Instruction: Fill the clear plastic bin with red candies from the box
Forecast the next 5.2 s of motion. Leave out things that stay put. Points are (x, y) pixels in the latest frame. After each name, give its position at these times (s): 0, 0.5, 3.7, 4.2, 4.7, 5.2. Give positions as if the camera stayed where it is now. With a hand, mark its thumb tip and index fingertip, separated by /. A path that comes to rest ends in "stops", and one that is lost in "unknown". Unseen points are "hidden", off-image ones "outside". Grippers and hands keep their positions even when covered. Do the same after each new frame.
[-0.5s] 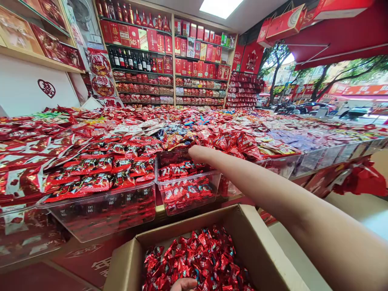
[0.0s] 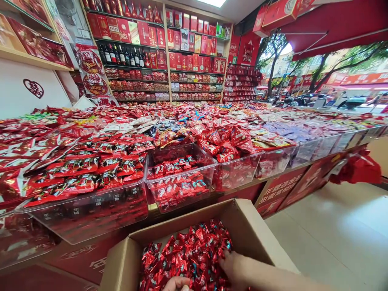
red wrapped candy: hidden (214, 253) (164, 168) hidden hidden hidden
right hand: (219, 286)/(222, 280) (214, 258)/(215, 258) (172, 176)/(170, 177) outside outside (191, 277)/(193, 273)

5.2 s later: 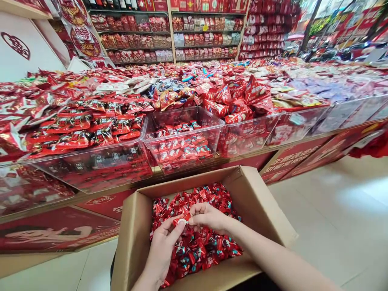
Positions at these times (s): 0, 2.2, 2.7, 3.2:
red wrapped candy: (182, 221) (157, 132) hidden hidden
right hand: (189, 223)/(192, 220) (165, 144)/(162, 142) unknown

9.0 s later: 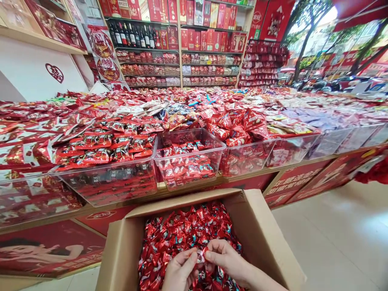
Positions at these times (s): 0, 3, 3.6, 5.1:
right hand: (205, 255)/(208, 260) (210, 255)/(205, 258) (214, 231)/(215, 221) (196, 239)/(199, 237)

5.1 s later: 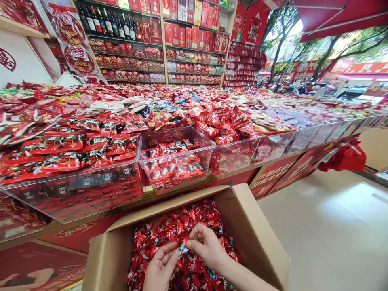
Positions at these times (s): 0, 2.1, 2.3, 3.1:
right hand: (188, 244)/(191, 242) (177, 223)/(178, 221) (203, 277)/(194, 262) (192, 250)/(193, 248)

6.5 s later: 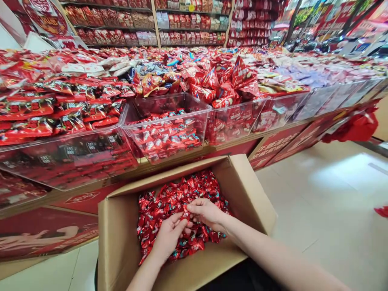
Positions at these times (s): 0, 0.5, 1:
left hand: (189, 219)/(190, 213) (182, 214)/(180, 208) (180, 214)/(177, 206)
right hand: (187, 207)/(188, 212) (191, 207)/(187, 203) (186, 211)/(188, 206)

